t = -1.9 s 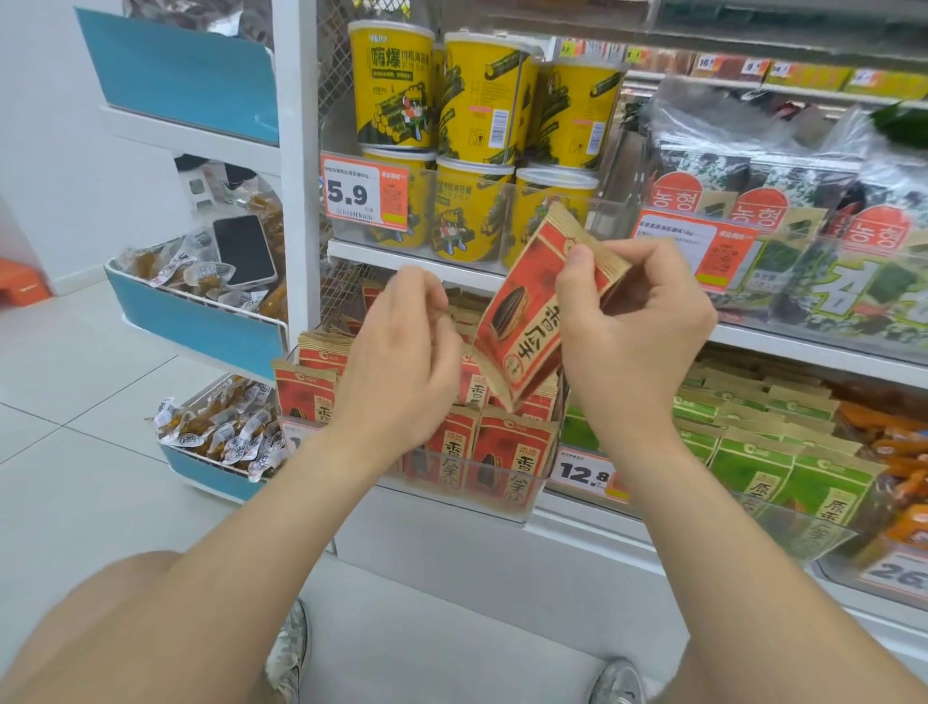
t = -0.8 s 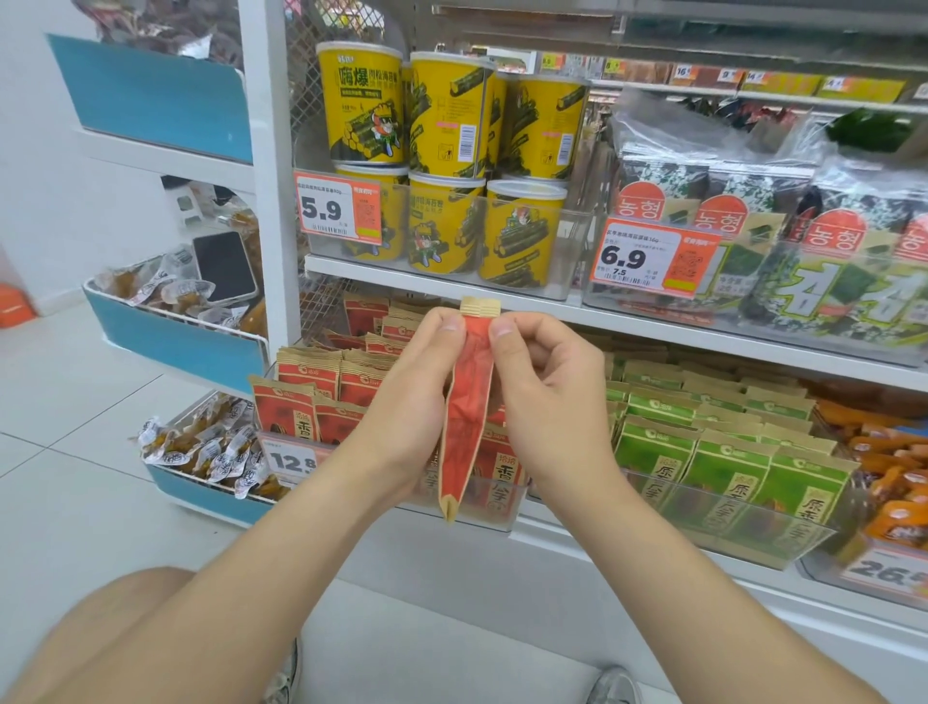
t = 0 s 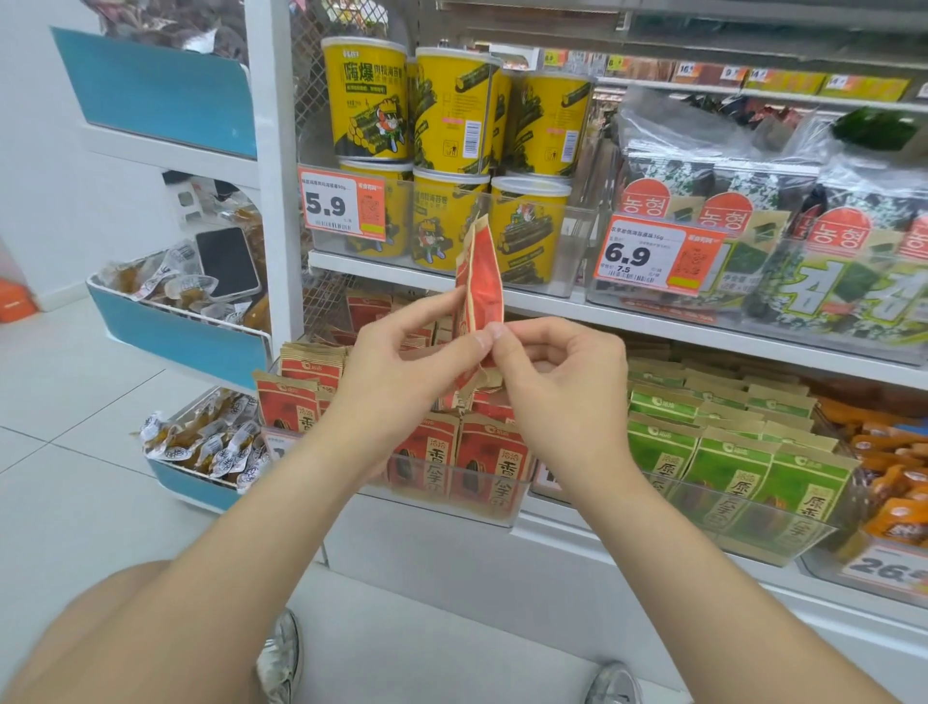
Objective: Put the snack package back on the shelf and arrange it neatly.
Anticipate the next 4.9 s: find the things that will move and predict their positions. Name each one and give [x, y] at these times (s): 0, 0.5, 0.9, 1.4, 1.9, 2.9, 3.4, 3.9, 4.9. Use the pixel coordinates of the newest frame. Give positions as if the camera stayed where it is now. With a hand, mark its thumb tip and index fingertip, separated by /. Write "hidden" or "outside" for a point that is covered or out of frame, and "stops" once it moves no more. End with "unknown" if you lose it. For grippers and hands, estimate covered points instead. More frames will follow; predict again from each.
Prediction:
red sunflower seed packet: [480, 308] [497, 299] [491, 317] [474, 358] [473, 387] [487, 408] [488, 390] [446, 356] [475, 329]
left hand: [486, 335]/[473, 288] [465, 325]/[485, 358] [454, 319]/[475, 317] [441, 330]/[487, 329] [480, 338]/[465, 305] [476, 359]/[464, 344] [462, 350]/[463, 353] [429, 315]/[431, 336] [429, 331]/[429, 327]
right hand: [497, 329]/[494, 340] [509, 311]/[492, 363] [465, 357]/[492, 403] [532, 297]/[532, 292] [503, 328]/[500, 366] [497, 328]/[483, 346] [513, 309]/[491, 332] [455, 353]/[453, 348] [491, 338]/[544, 291]

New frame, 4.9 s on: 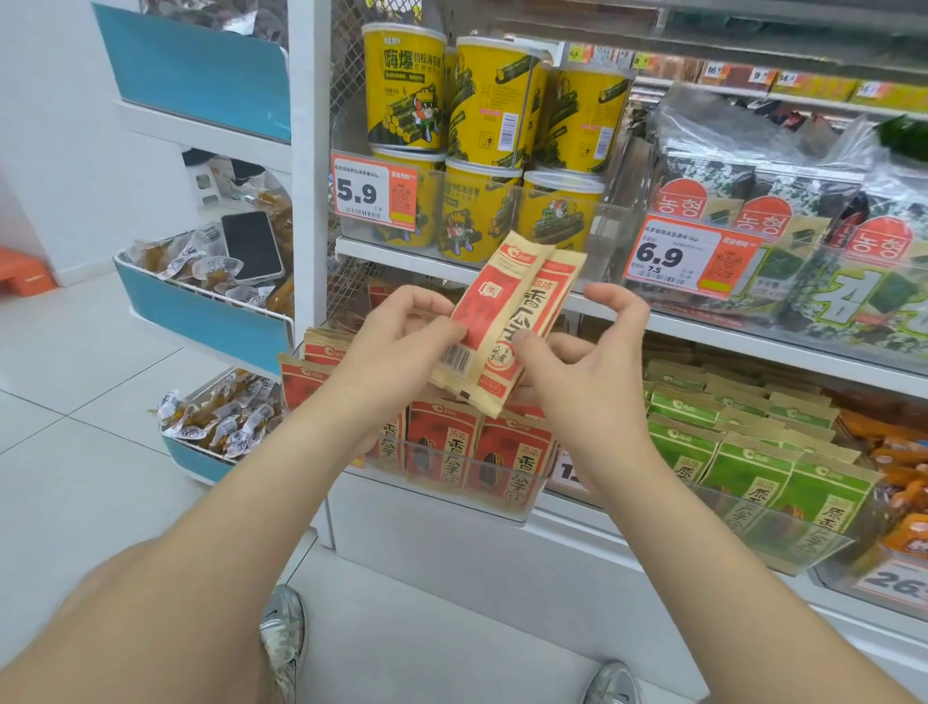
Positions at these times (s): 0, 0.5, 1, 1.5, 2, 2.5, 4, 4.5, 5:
red sunflower seed packet: [506, 322] [493, 351] [513, 361] [504, 395] [485, 376] [481, 371] [525, 376] [527, 389] [490, 360]
left hand: [459, 322]/[458, 318] [478, 316]/[468, 312] [473, 332]/[490, 318] [490, 332]/[519, 349] [471, 324]/[505, 344] [475, 330]/[478, 334] [480, 337]/[504, 312] [490, 337]/[488, 327] [454, 311]/[461, 311]
right hand: [522, 332]/[578, 288] [484, 357]/[508, 278] [492, 344]/[510, 304] [514, 349]/[524, 342] [508, 346]/[517, 346] [498, 337]/[498, 332] [503, 336]/[507, 322] [520, 333]/[509, 340] [486, 342]/[484, 326]

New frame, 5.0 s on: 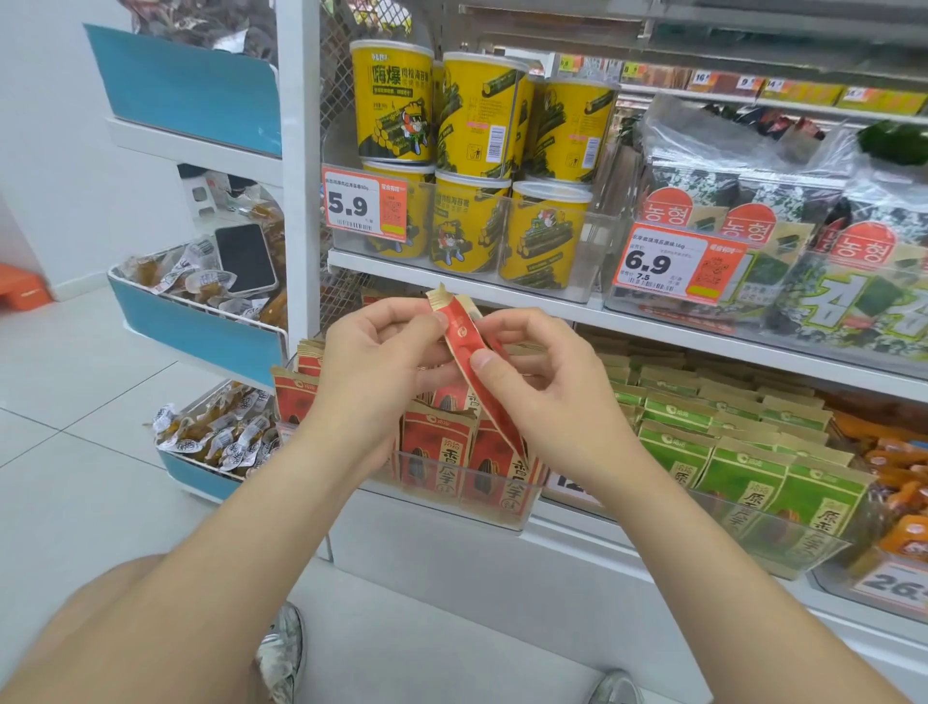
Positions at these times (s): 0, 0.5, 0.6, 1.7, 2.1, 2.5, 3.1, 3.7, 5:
red sunflower seed packet: [480, 370] [495, 360] [494, 362] [505, 319] [519, 338] [501, 331] [457, 360] [450, 367] hidden
left hand: [444, 322]/[451, 322] [480, 356]/[479, 355] [480, 355]/[479, 354] [431, 311]/[445, 307] [465, 315]/[501, 341] [448, 314]/[471, 325] [431, 418]/[436, 419] [437, 421]/[442, 368] [430, 319]/[439, 296]
right hand: [476, 352]/[473, 336] [506, 337]/[508, 363] [505, 336]/[504, 360] [522, 314]/[539, 297] [548, 302]/[533, 304] [501, 320]/[528, 299] [469, 351]/[466, 318] [461, 374]/[476, 402] [535, 259]/[546, 266]

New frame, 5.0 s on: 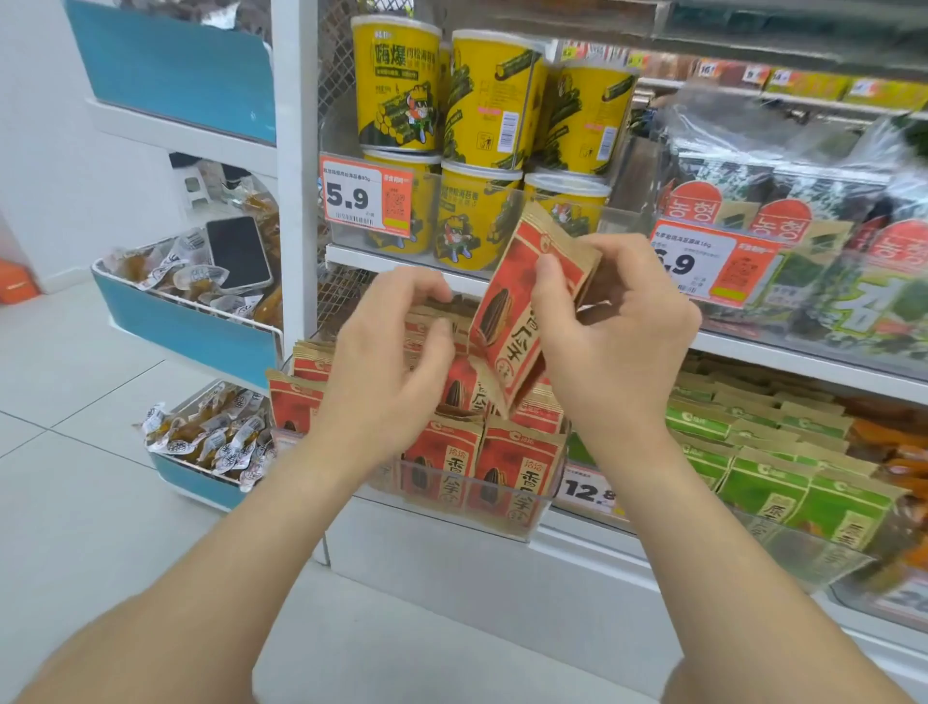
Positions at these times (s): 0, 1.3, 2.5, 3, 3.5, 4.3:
red sunflower seed packet: [525, 308] [477, 428] [500, 376] [507, 363] [494, 367] [471, 448]
left hand: [438, 322]/[449, 297] [463, 372]/[481, 390] [469, 404]/[473, 441] [471, 403]/[479, 392] [460, 389]/[496, 380] [464, 392]/[458, 345]
right hand: [557, 258]/[568, 265] [493, 391]/[482, 403] [507, 414]/[490, 445] [502, 425]/[495, 444] [495, 429]/[541, 430] [463, 477]/[475, 486]

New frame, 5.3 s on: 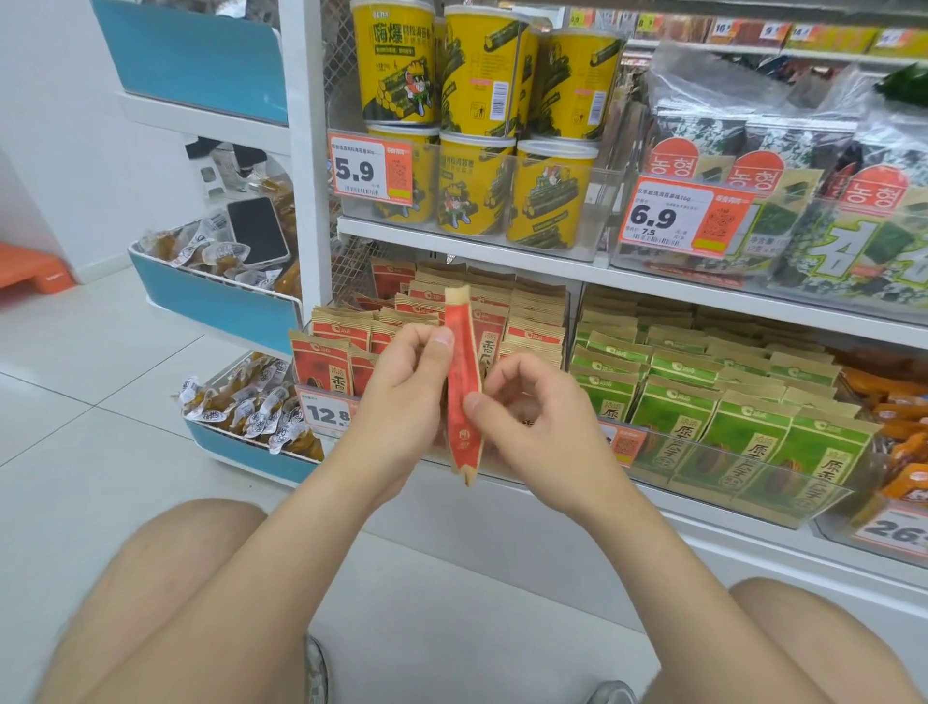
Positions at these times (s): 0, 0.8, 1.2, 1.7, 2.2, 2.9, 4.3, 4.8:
red sunflower seed packet: [463, 385] [495, 318] [483, 323] [504, 334] [492, 417] [468, 390] [503, 342] [497, 263]
left hand: [442, 333]/[458, 355] [467, 378]/[475, 322] [464, 377]/[475, 331] [461, 362]/[461, 353] [472, 359]/[489, 367] [435, 326]/[466, 330] [453, 341]/[462, 341] [434, 377]/[456, 330]
right hand: [471, 396]/[486, 399] [498, 357]/[491, 398] [492, 369]/[475, 394] [495, 364]/[518, 331] [520, 355]/[504, 380] [495, 371]/[471, 384] [484, 380]/[498, 347] [482, 293]/[509, 266]

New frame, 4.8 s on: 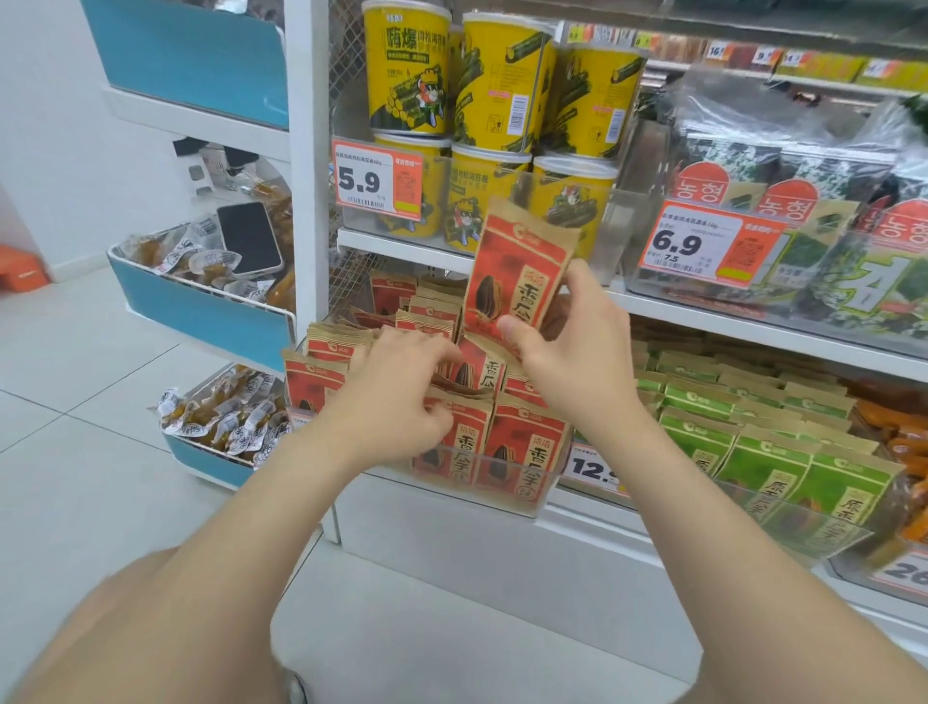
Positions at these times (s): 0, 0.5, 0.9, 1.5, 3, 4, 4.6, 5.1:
red sunflower seed packet: [513, 286] [469, 357] [476, 349] [472, 347] hidden hidden hidden hidden
red sunflower seed packet: hidden hidden hidden hidden [527, 391] [480, 412] [526, 366] [522, 363]
left hand: [441, 405]/[464, 354] [454, 400]/[461, 380] [455, 403]/[455, 367] [456, 412]/[468, 362] [522, 335]/[528, 343] [469, 351]/[480, 375] [513, 415]/[525, 373] [495, 413]/[491, 385]
right hand: [497, 318]/[527, 290] [495, 332]/[484, 334] [499, 365]/[483, 384] [500, 343]/[499, 338] [552, 322]/[545, 330] [485, 416]/[487, 387] [537, 383]/[530, 435] [521, 415]/[522, 449]

